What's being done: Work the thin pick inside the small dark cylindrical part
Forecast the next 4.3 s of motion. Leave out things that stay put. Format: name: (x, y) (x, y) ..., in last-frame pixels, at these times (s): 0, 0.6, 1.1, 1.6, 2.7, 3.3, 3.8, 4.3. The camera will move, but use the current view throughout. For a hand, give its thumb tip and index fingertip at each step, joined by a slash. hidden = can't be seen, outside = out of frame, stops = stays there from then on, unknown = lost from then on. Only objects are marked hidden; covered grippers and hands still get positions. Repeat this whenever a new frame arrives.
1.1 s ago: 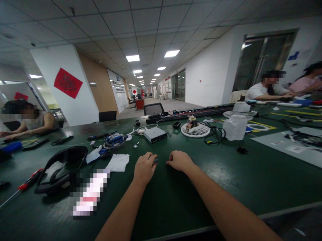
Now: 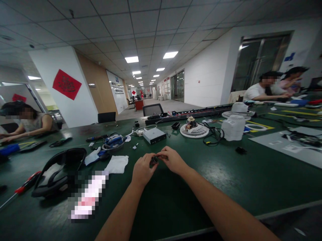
thin red-handled pick: hidden hidden hidden (169, 143) (163, 151) stops
left hand: (155, 164)/(156, 156) (156, 164)/(157, 157) (156, 163)/(159, 157) (152, 158)/(151, 149) (154, 161)/(154, 152) stops
right hand: (161, 158)/(155, 156) (160, 161)/(156, 161) (162, 157)/(161, 155) (167, 142)/(166, 141) (165, 145)/(165, 147) stops

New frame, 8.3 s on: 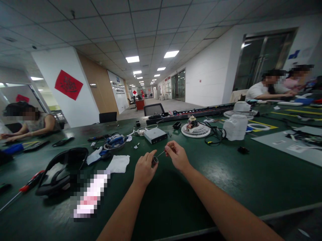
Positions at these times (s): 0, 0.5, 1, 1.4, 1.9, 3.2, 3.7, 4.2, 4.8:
thin red-handled pick: (165, 151) (176, 156) (185, 159) hidden hidden hidden hidden hidden hidden
left hand: (155, 162)/(157, 151) (152, 163)/(158, 157) (152, 163)/(158, 159) (154, 161)/(156, 152) (155, 163)/(159, 152) (158, 163)/(159, 153) (159, 165)/(161, 154) (157, 163)/(161, 154) (156, 166)/(157, 163)
right hand: (166, 146)/(166, 149) (169, 145)/(168, 148) (165, 166)/(165, 165) (159, 159)/(159, 156) (158, 164)/(161, 163) (160, 157)/(157, 157) (160, 159)/(161, 158) (160, 159)/(159, 159) (158, 163)/(156, 161)

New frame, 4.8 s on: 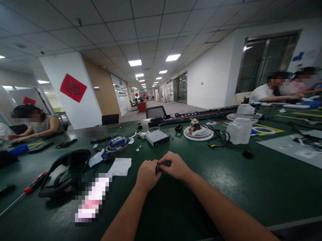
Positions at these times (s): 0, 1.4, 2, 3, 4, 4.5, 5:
small dark cylindrical part: (157, 169) (155, 162) stops
left hand: (158, 169)/(159, 167) (158, 163)/(155, 157) stops
right hand: (161, 166)/(158, 165) (170, 146)/(169, 149) stops

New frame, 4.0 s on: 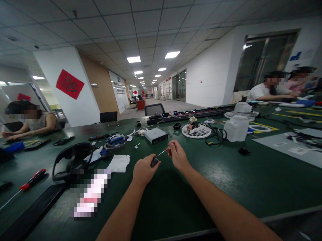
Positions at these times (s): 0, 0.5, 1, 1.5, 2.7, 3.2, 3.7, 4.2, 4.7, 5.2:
thin red-handled pick: (166, 151) (165, 150) (165, 150) (167, 151) (167, 153) (165, 150) (185, 159) hidden hidden hidden
right hand: (171, 142)/(169, 146) (170, 143)/(168, 146) (170, 142)/(168, 147) (172, 141)/(169, 146) (170, 143)/(168, 149) (166, 147)/(163, 150) (163, 169)/(163, 166) (160, 162)/(155, 158) (160, 159)/(156, 158) (160, 160)/(158, 162)

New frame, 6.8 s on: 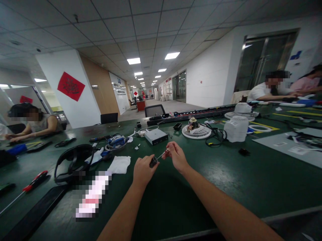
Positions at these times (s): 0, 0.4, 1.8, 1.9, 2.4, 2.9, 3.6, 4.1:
thin red-handled pick: (165, 153) (165, 153) (186, 159) (184, 158) hidden hidden hidden (165, 152)
left hand: (157, 163)/(155, 156) (157, 163)/(155, 155) (156, 166)/(155, 159) (156, 166)/(155, 159) (158, 165)/(158, 160) (160, 168)/(160, 162) (159, 167)/(159, 159) (157, 164)/(155, 157)
right hand: (170, 143)/(167, 147) (170, 143)/(168, 148) (165, 166)/(165, 163) (165, 167)/(164, 165) (162, 161)/(157, 161) (161, 164)/(158, 164) (165, 155)/(162, 152) (168, 144)/(168, 148)

